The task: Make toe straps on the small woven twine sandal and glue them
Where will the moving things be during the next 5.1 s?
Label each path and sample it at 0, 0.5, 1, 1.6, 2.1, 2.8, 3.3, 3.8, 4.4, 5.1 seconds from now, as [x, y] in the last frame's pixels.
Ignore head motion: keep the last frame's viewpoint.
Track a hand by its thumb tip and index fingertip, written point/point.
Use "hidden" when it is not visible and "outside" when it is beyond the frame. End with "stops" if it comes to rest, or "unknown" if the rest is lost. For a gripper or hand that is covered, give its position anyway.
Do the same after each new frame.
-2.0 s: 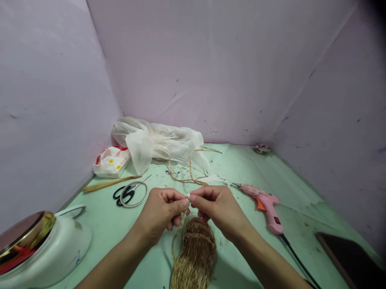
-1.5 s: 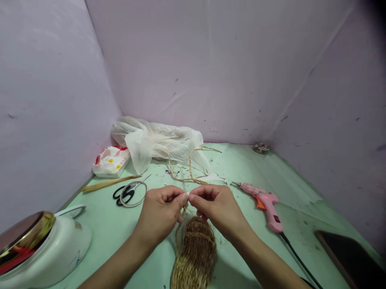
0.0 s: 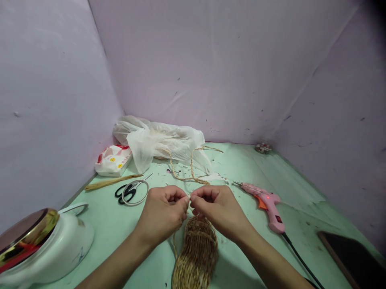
short piece of twisted twine: [179, 228] [179, 227] [179, 227] [178, 230] [183, 223] stops
left hand: [191, 199]/[190, 206] [190, 199]/[190, 206] [189, 201]/[190, 207] [188, 199]/[191, 204] [188, 200]/[192, 203] [187, 201]/[194, 204] [187, 200]/[192, 207] [186, 200]/[192, 210] [187, 199]/[192, 210] [190, 197]/[189, 198]
right hand: [193, 200]/[189, 206] [193, 200]/[189, 205] [192, 201]/[188, 207] [193, 202]/[189, 208] [192, 202]/[184, 208] [193, 203]/[185, 212] [193, 203]/[182, 210] [193, 203]/[182, 210] [193, 202]/[184, 211] [194, 201]/[183, 207]

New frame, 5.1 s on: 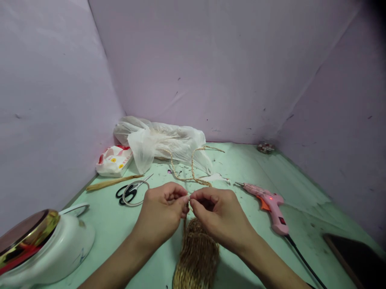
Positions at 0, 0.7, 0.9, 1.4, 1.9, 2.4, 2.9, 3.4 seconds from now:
short piece of twisted twine: [185, 224] [185, 224] [185, 224] [186, 225] [186, 226] [185, 225] [185, 237] [163, 243]
left hand: [190, 198]/[190, 199] [190, 199]/[189, 202] [189, 199]/[190, 203] [187, 201]/[193, 205] [189, 201]/[194, 201] [190, 201]/[194, 200] [191, 195]/[191, 201] [192, 206]/[191, 213]
right hand: [194, 202]/[184, 208] [195, 203]/[185, 209] [196, 203]/[185, 209] [195, 204]/[187, 212] [195, 203]/[187, 211] [193, 202]/[185, 209] [194, 197]/[192, 205] [195, 197]/[191, 204]

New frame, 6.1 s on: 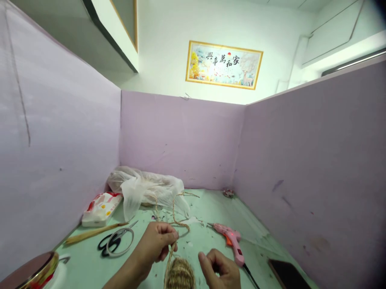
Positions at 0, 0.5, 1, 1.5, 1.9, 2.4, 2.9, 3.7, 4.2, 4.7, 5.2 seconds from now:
short piece of twisted twine: [171, 253] [174, 251] [187, 256] [199, 258] [199, 265] [195, 266] [187, 231] [189, 253] [193, 260] [192, 265] [189, 264]
left hand: [180, 233]/[176, 242] [182, 233]/[180, 241] [187, 234]/[187, 242] [198, 249]/[197, 255] [188, 249]/[191, 259] [184, 239]/[181, 251] [167, 221]/[157, 233] [185, 237]/[177, 252] [193, 247]/[189, 259] [193, 240]/[188, 251] [190, 232]/[184, 244]
right hand: [201, 253]/[210, 277] [198, 257]/[209, 280] [196, 251]/[193, 265] [197, 253]/[199, 265] [199, 254]/[200, 268] [194, 257]/[188, 273] [211, 238]/[206, 234] [195, 254]/[186, 274] [191, 254]/[188, 282] [189, 270]/outside [189, 272]/[186, 280]

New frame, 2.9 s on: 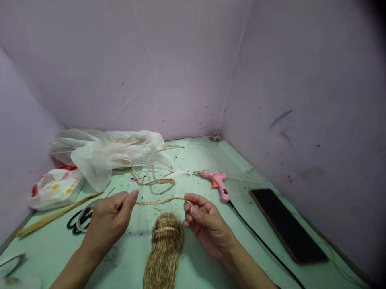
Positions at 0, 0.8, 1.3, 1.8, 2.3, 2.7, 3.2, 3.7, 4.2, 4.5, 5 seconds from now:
short piece of twisted twine: [162, 201] [165, 226] [171, 231] [169, 237] [165, 237] [162, 233] [164, 220] [167, 211] [173, 217] [176, 210] [181, 220]
left hand: [134, 194]/[119, 214] [159, 209]/[150, 228] [170, 217]/[166, 230] [169, 210]/[166, 221] [164, 204]/[158, 216] [168, 209]/[162, 219] [162, 201]/[158, 209] [158, 202]/[155, 192] [158, 217]/[166, 218] [165, 221]/[169, 230] [178, 230]/[176, 241]
right hand: [192, 207]/[186, 197] [172, 228]/[164, 247] [167, 228]/[167, 252] [165, 247]/[164, 261] [166, 244]/[165, 250] [164, 262]/[165, 279] [171, 237]/[166, 236] [178, 218]/[182, 231] [180, 218]/[181, 234] [182, 215]/[179, 209] [189, 222]/[183, 220]

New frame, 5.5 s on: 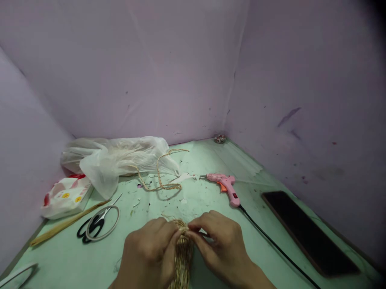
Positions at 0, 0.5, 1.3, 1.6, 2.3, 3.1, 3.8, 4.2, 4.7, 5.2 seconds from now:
short piece of twisted twine: [184, 230] [187, 218] [194, 238] [189, 224] [189, 223] [179, 230] [178, 256] [173, 241] stops
small woven twine sandal: [182, 261] [182, 261] [182, 261] [182, 261] [182, 261] [182, 261] [182, 261] [171, 265] [177, 258] [177, 258]
left hand: [176, 234]/[181, 238] [172, 222]/[167, 237] [190, 241]/[187, 260] [179, 232]/[173, 248] [175, 229]/[170, 247] [166, 224]/[160, 243] [152, 265]/[143, 274] [157, 259]/[142, 267] [157, 257]/[139, 267] [155, 251]/[158, 252]
right hand: [193, 230]/[189, 229] [195, 219]/[194, 217] [194, 226]/[191, 228] [195, 212]/[194, 218] [201, 206]/[200, 215] [192, 224]/[195, 226] [196, 261]/[203, 266] [182, 244]/[188, 235] [183, 238]/[185, 229] [190, 237]/[185, 232]

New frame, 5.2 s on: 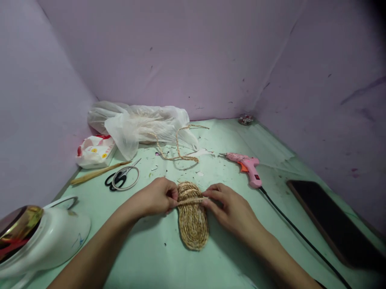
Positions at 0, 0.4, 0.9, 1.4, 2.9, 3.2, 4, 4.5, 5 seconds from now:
short piece of twisted twine: [190, 201] [190, 201] [191, 192] [191, 192] [192, 207] [189, 194] [190, 194] [190, 196] [191, 216]
left hand: [172, 206]/[175, 208] [171, 206]/[176, 210] [178, 204]/[177, 205] [178, 205]/[177, 207] [177, 214]/[176, 218] [180, 208]/[176, 209] [179, 207]/[177, 209] [178, 208]/[178, 207] [180, 219]/[184, 224]
right hand: [205, 202]/[200, 197] [211, 202]/[204, 204] [208, 198]/[205, 202] [208, 197]/[204, 198] [206, 205]/[204, 207] [204, 200]/[202, 202] [203, 199]/[201, 200] [202, 199]/[201, 200] [199, 230]/[197, 209]

